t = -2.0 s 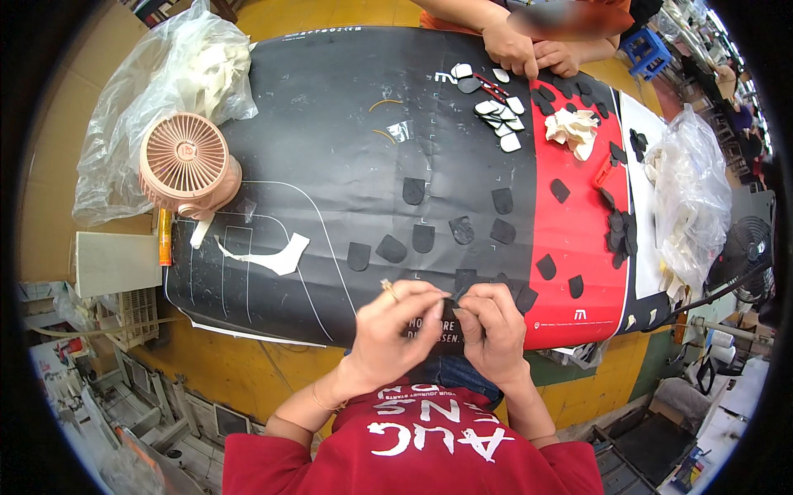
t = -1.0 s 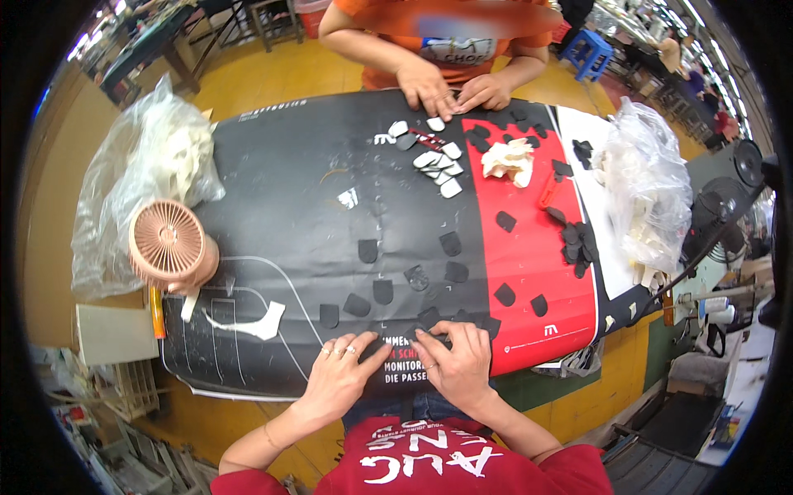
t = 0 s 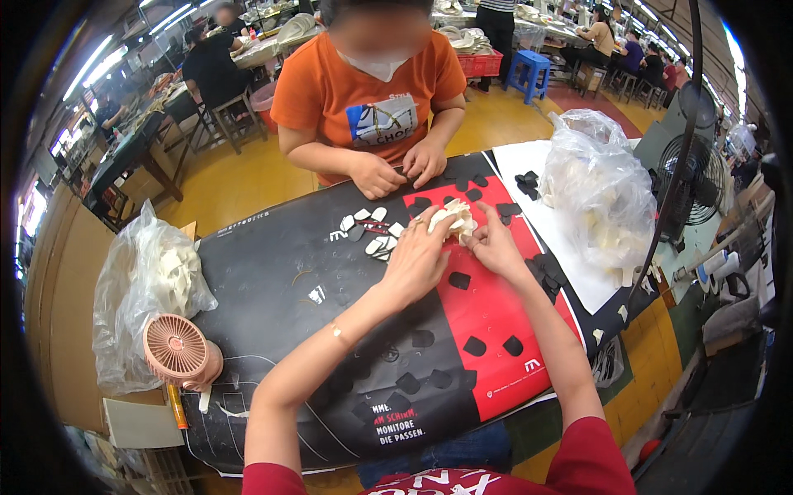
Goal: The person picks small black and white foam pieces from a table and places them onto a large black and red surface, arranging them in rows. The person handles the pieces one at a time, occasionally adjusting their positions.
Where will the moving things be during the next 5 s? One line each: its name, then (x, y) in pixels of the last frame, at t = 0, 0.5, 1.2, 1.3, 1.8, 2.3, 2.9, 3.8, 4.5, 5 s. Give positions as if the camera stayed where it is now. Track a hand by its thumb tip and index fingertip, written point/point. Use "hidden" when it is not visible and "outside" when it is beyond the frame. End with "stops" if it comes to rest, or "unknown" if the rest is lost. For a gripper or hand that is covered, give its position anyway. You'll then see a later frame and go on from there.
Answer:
white foam piece: hidden (510, 250) (432, 365) (424, 371) (422, 372) (414, 385) (427, 423) (411, 404) stops
white foam piece: hidden hidden (426, 363) (419, 369) (366, 381) (384, 400) (390, 434) hidden hidden hidden
white foam piece: hidden hidden (426, 363) (419, 369) (366, 381) (384, 400) (390, 434) hidden hidden hidden
black foam piece: (408, 384) (408, 384) (408, 384) (408, 384) (408, 384) (408, 384) (408, 384) (404, 403) stops
left hand: (443, 255)/(451, 216) (467, 229)/(475, 197) (413, 367)/(422, 362) (403, 375)/(412, 369) (378, 386)/(368, 377) (413, 388)/(416, 385) (423, 423)/(422, 419) (404, 431)/(394, 409) stops
right hand: (465, 240)/(481, 203) (510, 250)/(509, 218) (435, 369)/(445, 342) (430, 375)/(437, 348) (424, 378)/(432, 341) (420, 396)/(414, 367) (428, 428)/(429, 420) (416, 404)/(426, 405) stops

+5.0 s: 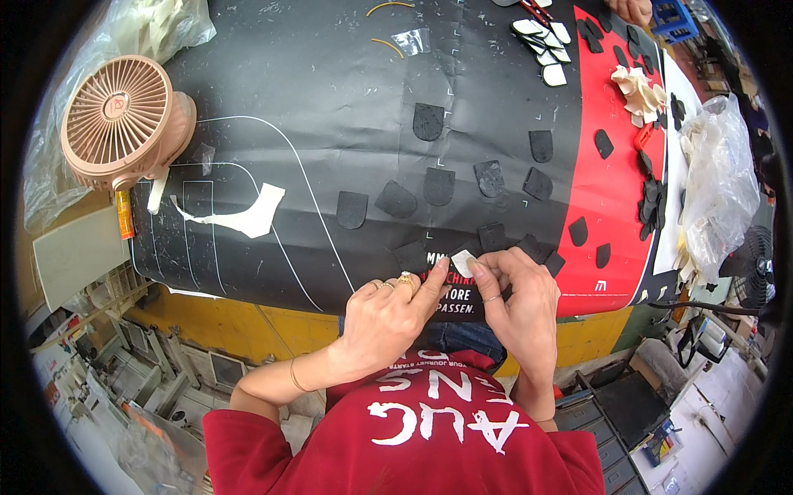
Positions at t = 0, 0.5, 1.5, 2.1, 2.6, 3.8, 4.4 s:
white foam piece: (463, 262) (462, 260) (460, 260) (463, 260) (463, 258) (415, 247) (351, 162)
white foam piece: hidden hidden hidden hidden hidden (307, 312) (437, 264)
white foam piece: hidden hidden hidden hidden hidden (307, 312) (437, 264)
black foam piece: (456, 257) (455, 255) (459, 257) (462, 259) (463, 258) (415, 250) (351, 166)
left hand: (437, 294)/(442, 258) (436, 292)/(445, 256) (438, 294)/(451, 254) (438, 295)/(451, 254) (434, 293)/(450, 254) (348, 272)/(344, 244) (419, 280)/(408, 216)
right hand: (474, 265)/(486, 266) (473, 266)/(480, 271) (468, 266)/(480, 275) (473, 266)/(492, 262) (467, 272)/(477, 262) (413, 257)/(435, 224) (433, 294)/(446, 254)

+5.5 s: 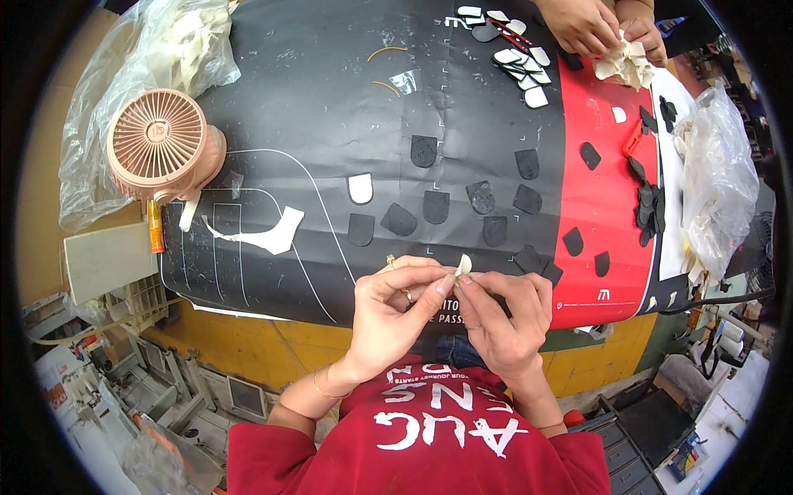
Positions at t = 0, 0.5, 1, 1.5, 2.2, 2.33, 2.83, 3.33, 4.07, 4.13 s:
white foam piece: (463, 266) (463, 266) (476, 270) (464, 286) (439, 308) (441, 308) (468, 291) (471, 283) stops
white foam piece: (463, 266) (462, 265) (444, 262) (420, 298) hidden hidden hidden hidden hidden hidden
black foam piece: (436, 254) hidden hidden hidden hidden hidden (460, 276) (462, 276) (470, 279) (470, 279)
left hand: (445, 286)/(451, 271) (446, 283)/(452, 268) (418, 265)/(423, 254) (461, 330)/(442, 275) (433, 312)/(440, 296) (439, 312)/(445, 297) (445, 307)/(449, 275) (445, 305)/(452, 272) (446, 305)/(456, 268) (445, 306)/(457, 269)
right hand: (461, 295)/(464, 277) (462, 294)/(465, 278) (482, 286)/(484, 278) (472, 298)/(473, 291) (447, 317)/(450, 304) (448, 317)/(452, 304) (479, 300)/(483, 292) (486, 291)/(488, 286) stops

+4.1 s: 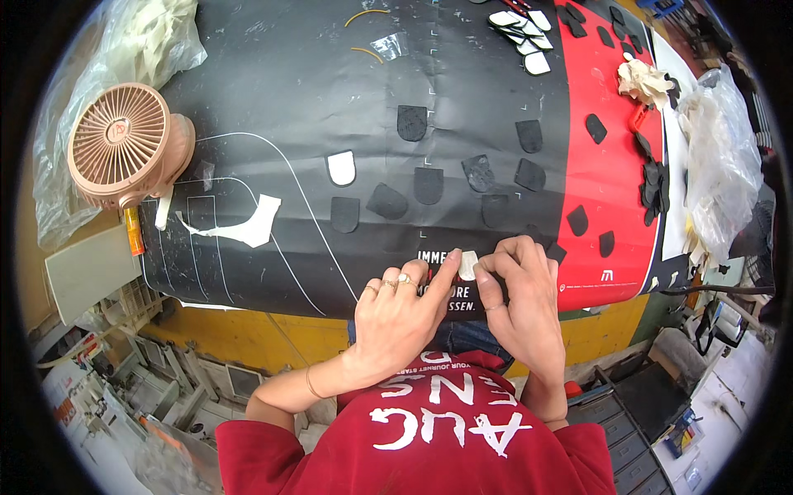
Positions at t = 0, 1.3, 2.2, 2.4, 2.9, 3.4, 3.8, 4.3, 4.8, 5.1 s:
white foam piece: (468, 265) (468, 265) (468, 263) (467, 263) (470, 263) (464, 257) (423, 251) (360, 243) stops
white foam piece: hidden hidden hidden hidden hidden hidden (355, 276) (443, 284) (481, 269) (474, 288)
black foam piece: (467, 261) (463, 258) (463, 255) (463, 255) (469, 261) (464, 257) (424, 253) (361, 246) stops
left hand: (441, 290)/(453, 251) (436, 301)/(451, 255) (432, 297)/(453, 256) (428, 296)/(453, 253) (425, 302)/(459, 254) (434, 301)/(459, 251) (362, 280)/(352, 201) (441, 296)/(411, 209) (421, 280)/(423, 252) (453, 288)/(464, 269)
right hand: (481, 276)/(483, 267) (479, 271)/(486, 268) (477, 272)/(486, 268) (475, 271)/(484, 269) (487, 284)/(502, 267) (459, 290)/(474, 253) (408, 262)/(388, 236) (445, 287)/(450, 271) (485, 270)/(485, 262) (478, 289)/(473, 278)

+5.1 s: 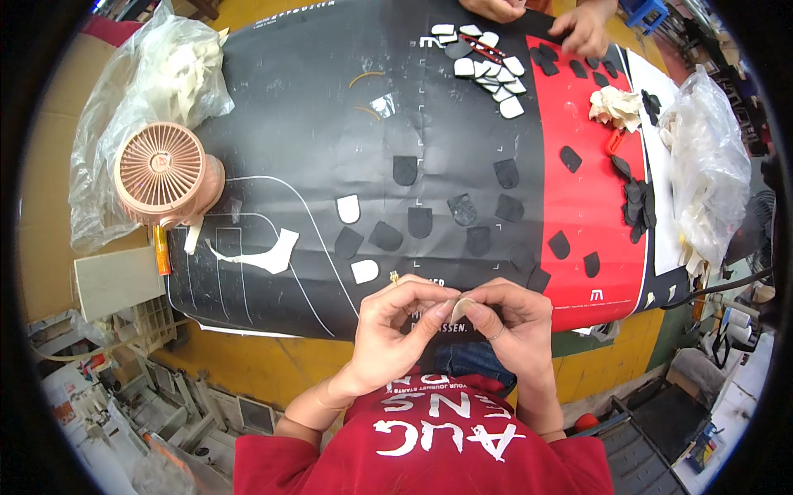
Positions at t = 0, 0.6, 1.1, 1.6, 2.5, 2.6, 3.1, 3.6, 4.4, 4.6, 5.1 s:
white foam piece: (461, 308) (502, 277) (482, 286) (478, 303) (465, 287) (466, 295) (486, 282) (471, 281) (467, 274) stops
black foam piece: (385, 236) (385, 236) (385, 236) (385, 236) (385, 236) (385, 236) (399, 245) (457, 273) stops
left hand: (443, 309)/(452, 292) (477, 317)/(480, 305) (464, 296)/(467, 285) (455, 313)/(461, 300) (456, 293)/(449, 280) (457, 299)/(448, 289) (415, 292)/(403, 245) (447, 318)/(443, 275) stops
right hand: (464, 308)/(461, 299) (505, 282)/(507, 268) (485, 292)/(494, 264) (485, 305)/(485, 293) (473, 286)/(475, 281) (467, 293)/(471, 283) (489, 284)/(490, 271) (482, 285)/(479, 268) (477, 272)/(486, 236) (477, 273)/(485, 235) (477, 269)/(488, 229)

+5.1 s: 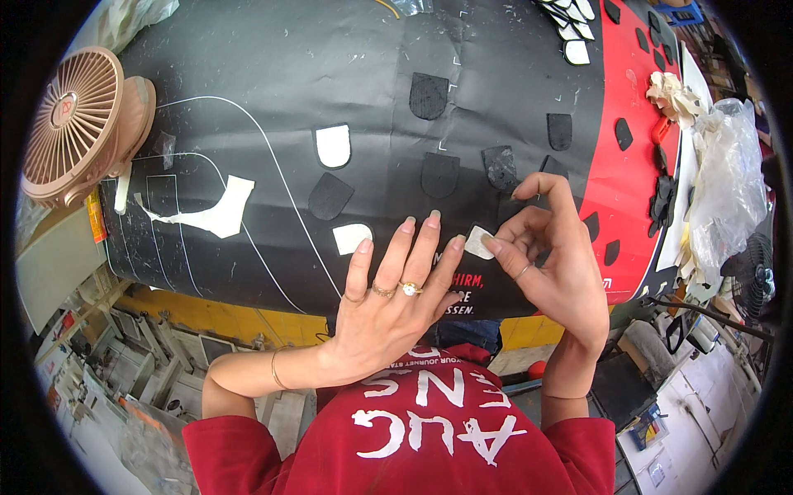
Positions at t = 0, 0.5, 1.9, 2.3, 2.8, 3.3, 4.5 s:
white foam piece: (480, 243) (479, 242) (472, 235) (456, 225) (446, 231) hidden (306, 205)
black foam piece: (475, 239) (474, 238) (470, 233) (452, 221) (439, 226) hidden hidden
left hand: (448, 291)/(450, 238) (447, 291)/(449, 240) (442, 275)/(456, 227) (435, 267)/(457, 226) (431, 263)/(443, 233) (443, 265)/(464, 238) (362, 246)/(359, 224)
right hand: (496, 240)/(519, 194) (491, 240)/(521, 194) (464, 277)/(490, 230) (446, 267)/(473, 219) (441, 265)/(462, 223) (487, 254)/(493, 243) (537, 155)/(538, 113)

